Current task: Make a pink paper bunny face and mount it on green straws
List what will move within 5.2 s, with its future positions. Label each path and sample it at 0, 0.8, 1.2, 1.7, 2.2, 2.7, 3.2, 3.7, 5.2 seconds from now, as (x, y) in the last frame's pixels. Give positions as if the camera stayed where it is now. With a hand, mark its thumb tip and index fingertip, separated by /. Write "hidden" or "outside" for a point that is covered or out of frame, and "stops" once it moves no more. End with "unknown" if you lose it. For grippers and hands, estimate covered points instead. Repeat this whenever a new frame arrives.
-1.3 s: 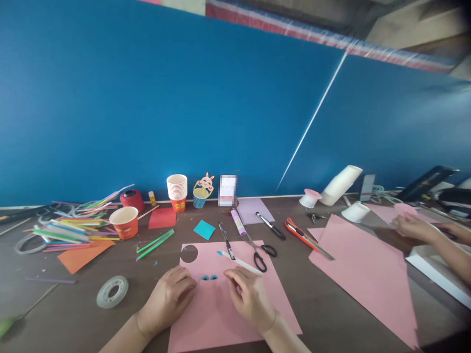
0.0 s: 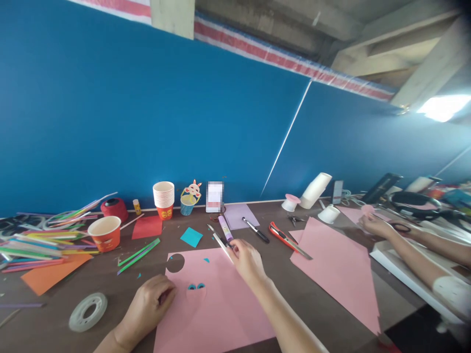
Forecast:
red paper sheet: (147, 227) (147, 227) (147, 227) (147, 227) (145, 227) (145, 226) (144, 232) (148, 252) (170, 274)
left hand: (174, 289)/(174, 294) (170, 280)/(168, 290) (170, 274)/(167, 287) (169, 271)/(166, 284) (162, 268)/(166, 262) (154, 262)/(152, 249) (143, 254)/(142, 242) (150, 259)/(154, 251) (161, 273)/(165, 270)
right hand: (233, 249)/(231, 248) (176, 260)/(174, 265) (161, 235)/(162, 236) (162, 230)/(162, 234) (159, 233)/(160, 234) (157, 229)/(158, 231) (159, 233)/(158, 235) (170, 255)/(172, 252) (185, 266)/(179, 266)

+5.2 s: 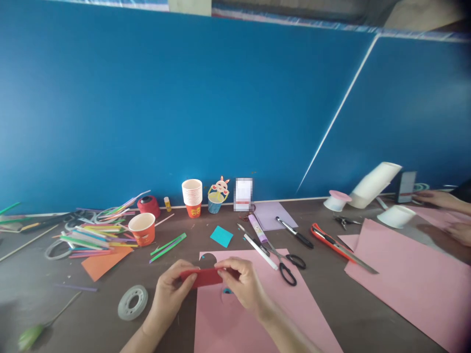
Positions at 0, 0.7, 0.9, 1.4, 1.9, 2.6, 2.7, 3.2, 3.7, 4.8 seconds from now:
red paper sheet: (205, 277) (207, 260) (206, 260) (205, 254) (205, 254) (204, 254) (204, 254) (204, 255) (204, 255) (200, 256)
left hand: (196, 274)/(199, 271) (194, 277)/(198, 266) (194, 277)/(197, 268) (197, 276)/(197, 277) (195, 269)/(192, 275) (197, 269)/(192, 275) (197, 270)/(192, 275) (197, 269)/(189, 272) (197, 267)/(187, 252) (201, 273)/(202, 278)
right hand: (220, 269)/(214, 269) (224, 266)/(217, 259) (220, 270)/(214, 265) (221, 265)/(219, 267) (220, 263)/(223, 271) (221, 263)/(225, 269) (220, 262)/(225, 269) (219, 262)/(226, 266) (220, 261)/(225, 257) (215, 269)/(217, 259)

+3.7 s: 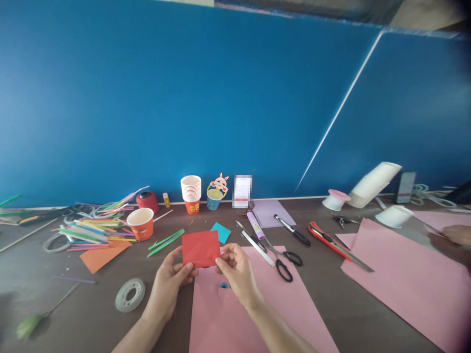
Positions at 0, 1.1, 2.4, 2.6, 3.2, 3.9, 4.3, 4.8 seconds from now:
red paper sheet: (201, 249) (197, 250) (203, 248) (203, 246) (205, 286) (209, 267) (197, 261) (193, 261)
black-handled scissors: (277, 253) (277, 253) (277, 253) (277, 253) (277, 253) (277, 253) (277, 253) (290, 263)
left hand: (194, 261)/(185, 247) (198, 267)/(199, 272) (199, 267)/(200, 275) (200, 267)/(199, 278) (211, 274)/(209, 258) (220, 259)/(218, 255) (203, 257)/(202, 253) (198, 254)/(198, 253)
right hand: (217, 255)/(222, 252) (212, 263)/(214, 253) (223, 250)/(222, 260) (224, 249)/(224, 259) (223, 266)/(223, 273) (221, 262)/(225, 269) (281, 246)/(281, 243) (300, 273)/(303, 276)

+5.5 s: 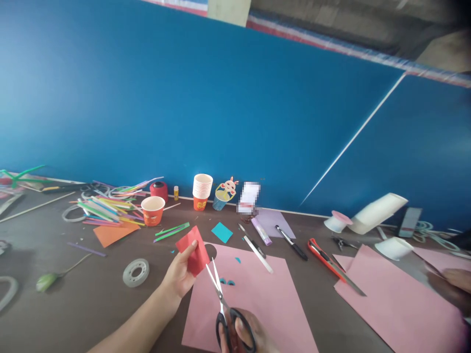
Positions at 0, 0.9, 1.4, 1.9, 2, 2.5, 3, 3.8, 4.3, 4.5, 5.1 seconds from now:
red paper sheet: (194, 250) (196, 254) (195, 254) (196, 254) (196, 254) (195, 255) (199, 257) (202, 261) (204, 262) (202, 260) (204, 256)
black-handled scissors: (224, 305) (216, 290) (216, 291) (216, 293) (215, 293) (215, 295) (216, 291) (219, 284) (228, 278) (275, 265) (294, 263)
left hand: (198, 244)/(200, 243) (202, 248)/(206, 246) (203, 248)/(205, 246) (203, 249)/(203, 248) (203, 249)/(203, 249) (204, 250)/(205, 247) (207, 252)/(208, 250) (211, 256)/(213, 255) (213, 257)/(214, 256) (211, 254)/(211, 254) (214, 250)/(213, 249)
right hand: (237, 317)/(222, 331) (228, 298)/(211, 308) (228, 300)/(210, 311) (224, 308)/(211, 319) (223, 309)/(210, 320) (222, 309)/(211, 320) (223, 303)/(211, 315) (225, 290)/(211, 303) (237, 285)/(222, 297) (270, 269)/(271, 276) (280, 252)/(283, 250)

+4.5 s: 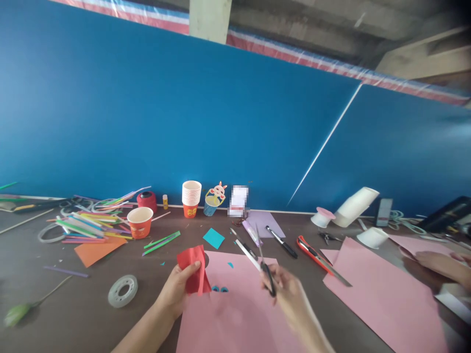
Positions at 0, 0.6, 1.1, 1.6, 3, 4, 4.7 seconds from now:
red paper sheet: (192, 270) (194, 265) (198, 270) (192, 230) stops
black-handled scissors: (264, 267) (282, 262) stops
narrow red paper strip: (204, 270) (205, 270) (211, 272) (237, 252) (206, 265) stops
left hand: (201, 262)/(201, 262) (204, 258)/(203, 257) (206, 261)/(206, 258) (196, 231)/(192, 211) (208, 263)/(207, 269) (213, 266)/(211, 272) (208, 264)/(207, 270)
right hand: (260, 271)/(262, 278) (270, 253)/(273, 250) (215, 253)/(218, 258) (239, 240)/(241, 243) (214, 273)/(212, 277) (215, 268)/(218, 274) (212, 270)/(215, 277)

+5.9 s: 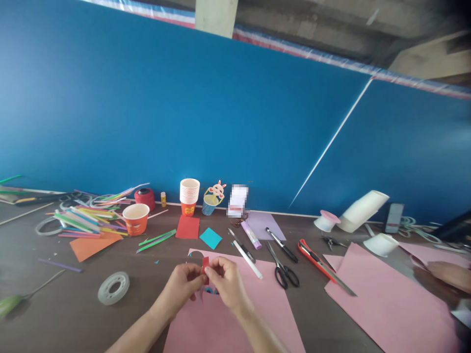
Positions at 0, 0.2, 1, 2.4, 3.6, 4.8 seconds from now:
black-handled scissors: (280, 266) (280, 266) (280, 266) (228, 285) (213, 279) (213, 257)
narrow red paper strip: (205, 266) (209, 265) (209, 263) (199, 255) (201, 262) (205, 272)
left hand: (210, 275)/(206, 283) (210, 272)/(207, 281) (208, 273)/(206, 277) (197, 261)/(194, 267) (198, 265)/(195, 270) (207, 272)/(205, 279)
right hand: (208, 267)/(209, 274) (210, 261)/(212, 271) (208, 263)/(211, 273) (232, 295)/(236, 296) (216, 286)/(221, 288) (203, 270)/(213, 262)

